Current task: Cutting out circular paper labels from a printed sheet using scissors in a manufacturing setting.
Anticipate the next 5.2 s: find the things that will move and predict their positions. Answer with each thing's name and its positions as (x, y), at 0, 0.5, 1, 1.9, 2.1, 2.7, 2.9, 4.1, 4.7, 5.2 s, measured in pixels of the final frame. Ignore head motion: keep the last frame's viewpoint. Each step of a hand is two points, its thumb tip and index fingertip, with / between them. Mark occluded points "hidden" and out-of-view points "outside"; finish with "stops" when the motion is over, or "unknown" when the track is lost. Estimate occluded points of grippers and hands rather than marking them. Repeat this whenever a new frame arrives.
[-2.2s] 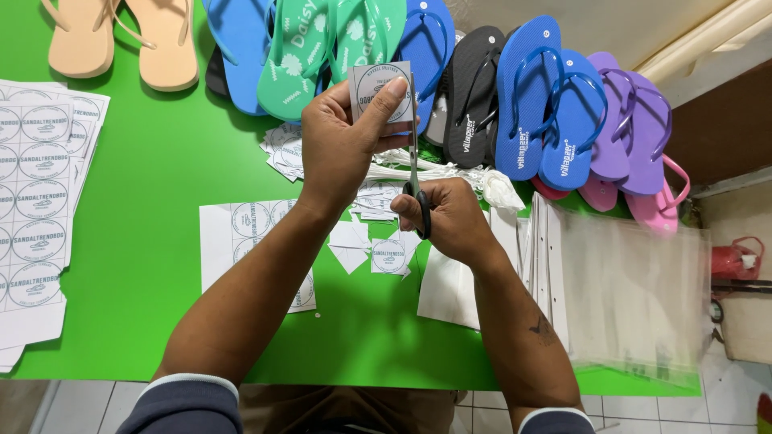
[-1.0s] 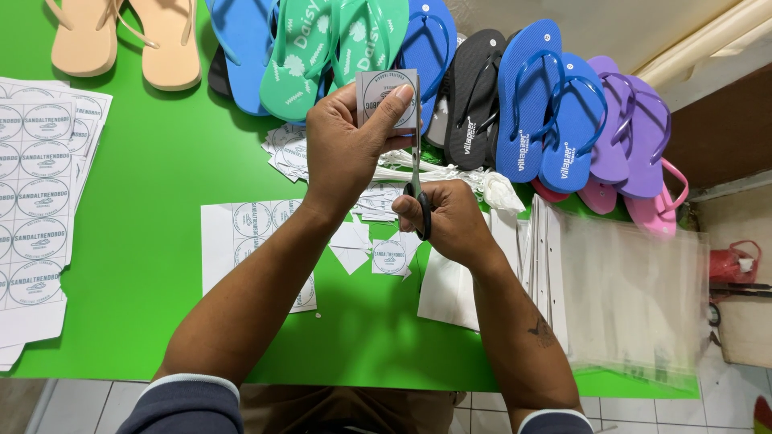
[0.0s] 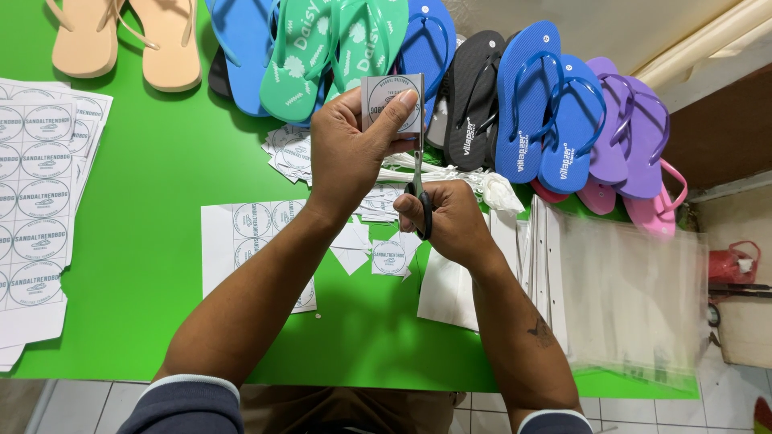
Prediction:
black-handled scissors: (419, 171) (442, 157) (505, 149) (550, 152) (485, 143) (421, 173) (421, 173) (419, 173) (418, 172) (412, 174)
small square paper label: (392, 104) (388, 97) (421, 111) (442, 142) (422, 114) (401, 93) (399, 94) (396, 92) (393, 91) (383, 96)
left hand: (411, 95)/(416, 104) (410, 86)/(406, 92) (424, 100)/(435, 101) (447, 143)/(436, 149) (429, 112)/(420, 121) (407, 94)/(373, 118) (405, 94)/(368, 117) (403, 91)/(371, 115) (399, 90)/(369, 112) (397, 85)/(399, 93)
right hand: (392, 198)/(404, 228) (408, 175)/(405, 207) (435, 159)/(442, 156) (466, 149)/(496, 140) (461, 158)/(433, 167) (402, 201)/(394, 225) (401, 200)/(394, 226) (396, 200)/(398, 232) (393, 202)/(401, 234) (387, 207)/(396, 236)

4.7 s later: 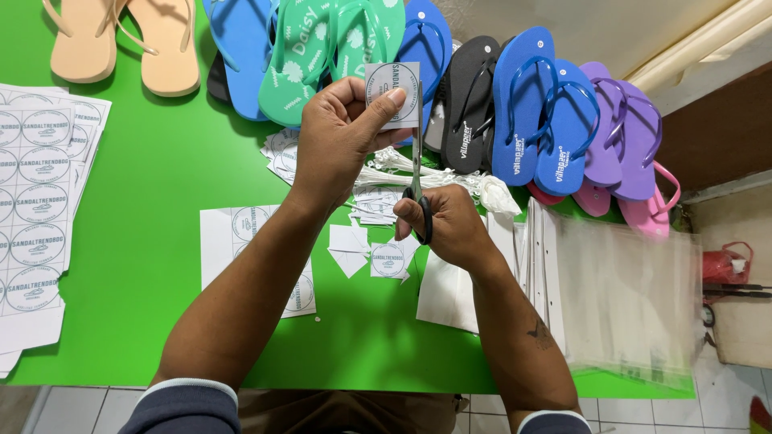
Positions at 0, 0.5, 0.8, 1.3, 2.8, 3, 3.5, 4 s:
black-handled scissors: (416, 175) (411, 177) (410, 177) (413, 178) (415, 177) (415, 178) (417, 178) (473, 149)
small square paper label: (392, 95) (382, 100) (380, 102) (387, 107) (390, 110) (391, 111) (396, 113) (403, 113)
left hand: (398, 94)/(368, 116) (396, 89)/(398, 97) (395, 88)/(370, 124) (402, 93)/(396, 116) (401, 99)/(392, 112) (403, 100)/(397, 106) (405, 104)/(402, 108) (417, 105)/(417, 108)
right hand: (392, 204)/(400, 236) (386, 209)/(395, 238) (385, 210)/(394, 239) (389, 206)/(396, 235) (387, 203)/(399, 236) (387, 201)/(399, 236) (388, 200)/(401, 235) (427, 171)/(420, 178)

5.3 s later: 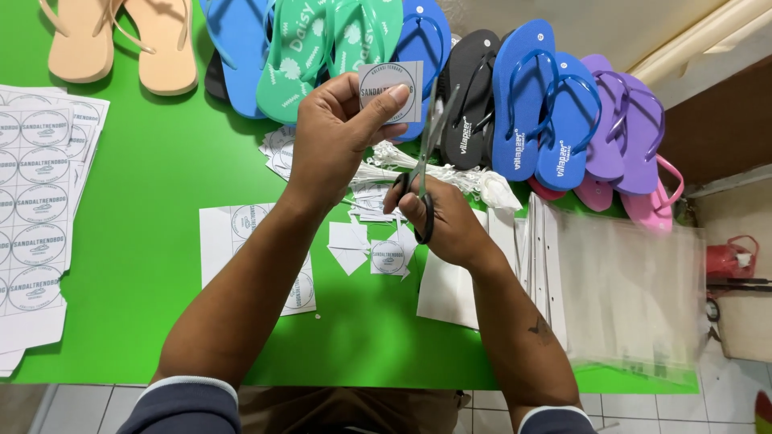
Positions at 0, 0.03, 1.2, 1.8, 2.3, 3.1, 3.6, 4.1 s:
black-handled scissors: (422, 166) (419, 169) (414, 174) stops
left hand: (403, 95)/(362, 123) (403, 95)/(356, 124) (407, 100)/(369, 125) (407, 99)/(363, 125) (404, 96)/(355, 126) (402, 96)/(354, 126) (399, 85)/(400, 87) (392, 84)/(395, 89)
right hand: (407, 196)/(388, 209) (403, 201)/(386, 213) (392, 199)/(390, 226) (393, 198)/(392, 228) (389, 201)/(395, 232) (388, 201)/(398, 233) (385, 203)/(396, 233) (381, 205)/(396, 235)

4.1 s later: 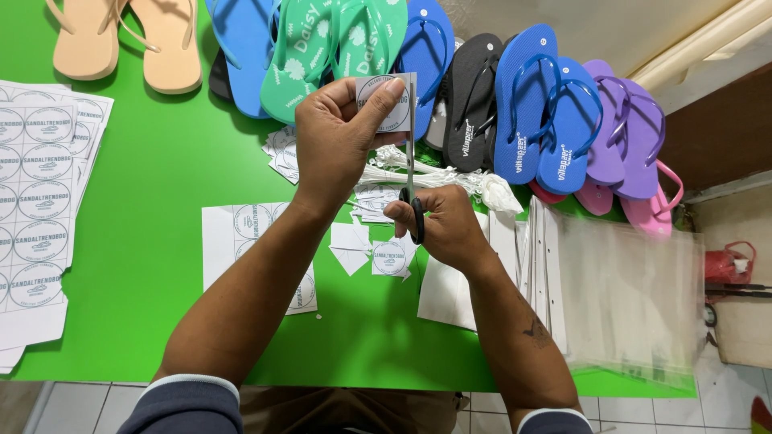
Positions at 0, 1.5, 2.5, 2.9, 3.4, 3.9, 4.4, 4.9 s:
black-handled scissors: (411, 175) (460, 152) (551, 153) (543, 155) (563, 162) (563, 161) (569, 160) (571, 159)
small square paper label: (384, 104) (391, 106) (457, 132) (459, 130) (455, 131) (410, 94) (310, 151) (300, 156)
left hand: (398, 86)/(400, 91) (405, 90)/(409, 92) (448, 142)/(440, 133) (440, 112)/(436, 124) (448, 141)/(440, 134) (395, 107)/(386, 112) (301, 147)/(292, 152) (291, 124)/(276, 117)
right hand: (385, 207)/(399, 236) (439, 177)/(411, 193) (466, 149)/(497, 146) (456, 154)/(487, 147) (489, 139)/(504, 140) (485, 143)/(510, 140) stops

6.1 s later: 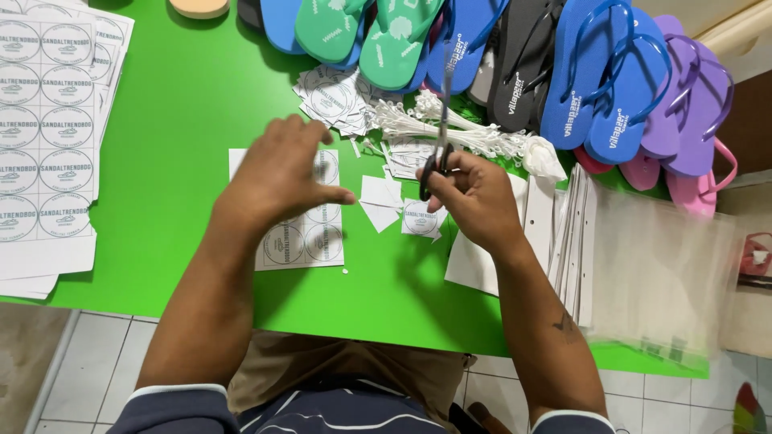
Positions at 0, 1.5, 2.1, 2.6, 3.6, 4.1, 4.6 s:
black-handled scissors: (442, 135) (545, 143) (577, 165) (572, 155) (482, 178) (470, 186) (477, 183)
paper sheet with six round labels: (288, 217) (479, 134) (494, 48) (492, 141) outside (518, 30) (522, 49)
left hand: (354, 206)/(325, 148) (468, 137)/(453, 141) (465, 53)/(458, 31) (476, 92)/(471, 85) (460, 6)/outside (481, 38)/(469, 22) (486, 57)/(478, 41)
right hand: (421, 176)/(423, 173) (503, 152)/(537, 152) (539, 171)/(513, 157) (512, 156)/(547, 153) (469, 205)/(445, 201) (455, 216)/(437, 222) (462, 209)/(442, 220)

